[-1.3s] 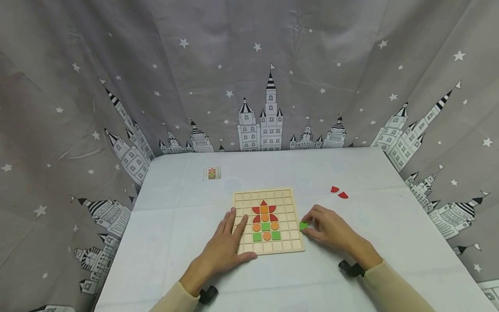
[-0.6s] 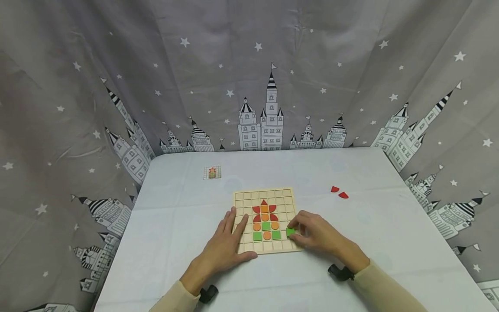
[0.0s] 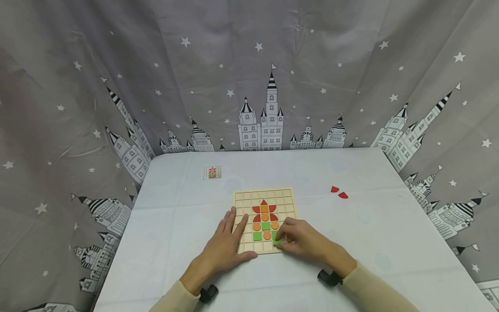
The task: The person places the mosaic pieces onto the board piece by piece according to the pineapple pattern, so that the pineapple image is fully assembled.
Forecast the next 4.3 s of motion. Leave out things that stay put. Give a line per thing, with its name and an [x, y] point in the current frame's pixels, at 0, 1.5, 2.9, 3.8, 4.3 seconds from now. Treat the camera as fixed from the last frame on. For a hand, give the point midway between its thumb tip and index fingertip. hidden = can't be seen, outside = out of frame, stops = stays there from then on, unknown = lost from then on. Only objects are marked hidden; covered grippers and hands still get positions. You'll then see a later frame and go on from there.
green square mosaic tile: [278, 243] [267, 246] stops
right hand: [267, 243] [257, 248] [275, 224] [310, 200] [322, 191]

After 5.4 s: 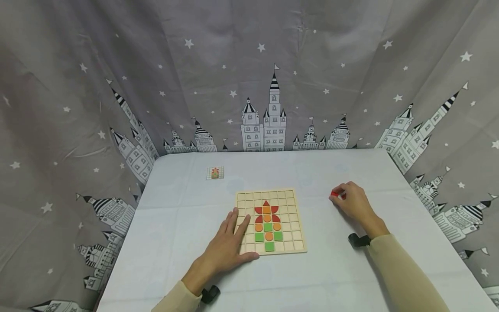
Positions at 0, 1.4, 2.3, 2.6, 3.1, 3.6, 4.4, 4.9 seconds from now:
red quarter-circle mosaic tile: [334, 193] [318, 206] [297, 233] [291, 241] [285, 246] [281, 247] stops
right hand: [321, 196] [306, 208] [285, 235] [278, 243] [272, 249] [271, 246] stops

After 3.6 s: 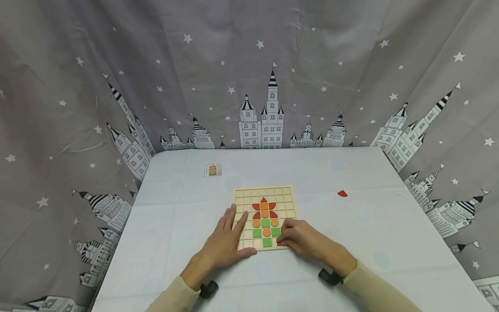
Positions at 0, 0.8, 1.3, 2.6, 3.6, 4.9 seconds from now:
red quarter-circle mosaic tile: [342, 193] [342, 193] [342, 193] hidden [341, 194] [327, 199]
right hand: [269, 242] [265, 244] [268, 242] [312, 197] [329, 195] [315, 202]

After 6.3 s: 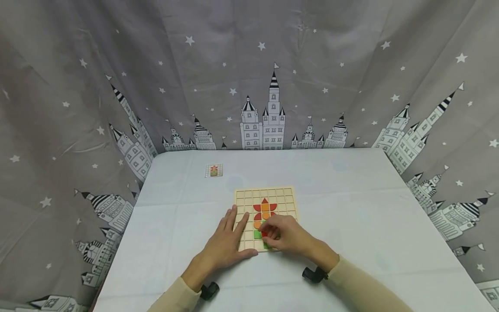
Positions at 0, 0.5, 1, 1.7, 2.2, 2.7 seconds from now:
red quarter-circle mosaic tile: [264, 234] [259, 241] stops
right hand: [254, 235] [247, 242] [247, 246] [248, 245] [251, 246] [254, 247]

